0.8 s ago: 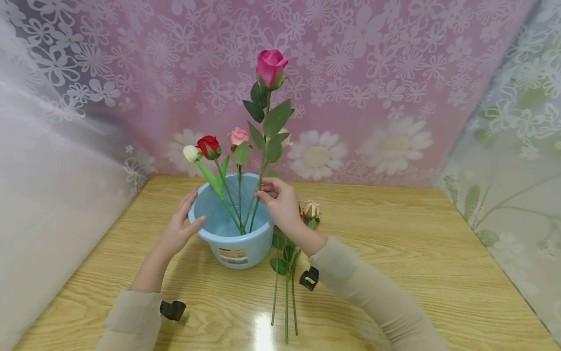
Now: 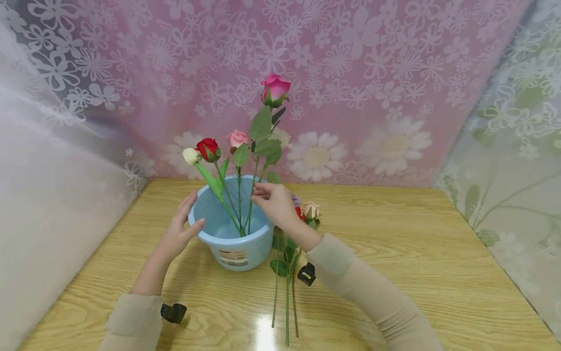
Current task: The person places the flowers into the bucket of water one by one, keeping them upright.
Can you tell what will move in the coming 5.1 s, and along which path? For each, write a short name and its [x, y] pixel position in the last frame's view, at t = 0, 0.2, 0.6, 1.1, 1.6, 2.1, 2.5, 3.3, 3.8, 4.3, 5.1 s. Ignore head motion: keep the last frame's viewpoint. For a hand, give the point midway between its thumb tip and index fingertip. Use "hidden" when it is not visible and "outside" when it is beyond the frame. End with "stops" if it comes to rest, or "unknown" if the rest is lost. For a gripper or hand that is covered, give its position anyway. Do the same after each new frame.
peach rose: [299, 253] [299, 253] [299, 253] [299, 253] [299, 253] [299, 253] [299, 253] [298, 253] [298, 253] [303, 244] [314, 198]
right hand: [258, 191] [258, 194] [279, 190] [303, 202] [308, 222] [312, 241] [311, 247] [303, 248] [303, 251] [310, 235] [319, 196]

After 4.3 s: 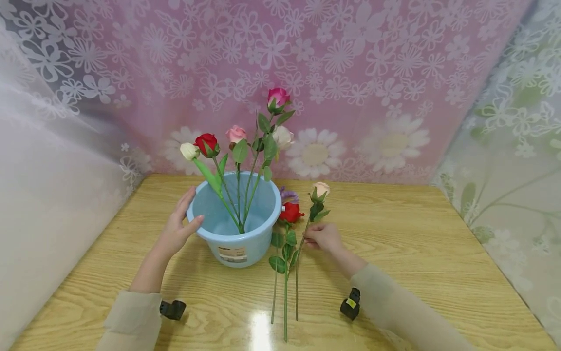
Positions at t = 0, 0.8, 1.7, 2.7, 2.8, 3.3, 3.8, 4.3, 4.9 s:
peach rose: [302, 241] [316, 196] [315, 160] [283, 177] [281, 179] [279, 179] [277, 182] stops
right hand: [310, 232] [320, 194] [319, 157] [285, 184] [284, 186] [282, 188] [282, 189] [291, 195] [299, 221]

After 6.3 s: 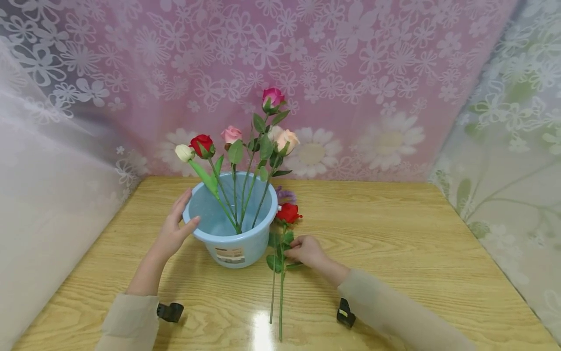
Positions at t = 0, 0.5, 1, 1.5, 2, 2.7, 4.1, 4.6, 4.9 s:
large open red rose: [283, 261] [278, 261] [284, 259] [288, 258] [298, 250] [309, 227] [284, 145] [262, 165] [253, 174]
right hand: [292, 249] [288, 250] [288, 249] [293, 247] [304, 239] [316, 219] [288, 143] [267, 168] [257, 182]

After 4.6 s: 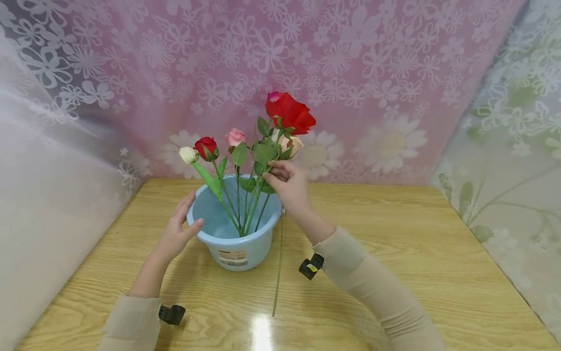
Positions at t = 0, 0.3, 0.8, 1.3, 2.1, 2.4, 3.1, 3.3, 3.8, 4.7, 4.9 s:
large open red rose: [266, 168] [257, 177] [251, 185] [239, 186] stops
purple iris: [281, 236] [281, 236] [281, 236] [281, 236] [281, 236] [281, 236] [282, 236] [284, 235] [296, 218] [306, 155] [293, 142]
right hand: [271, 170] [261, 184] [255, 195] [264, 193] [295, 212] [295, 222] [287, 235] [287, 232] [305, 215] [313, 158] [297, 148]

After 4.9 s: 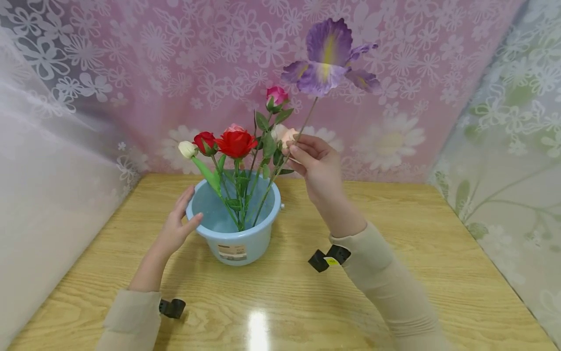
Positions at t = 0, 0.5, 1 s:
purple iris: [300, 135] [244, 162] [227, 187]
right hand: [298, 144] [249, 177] [238, 198]

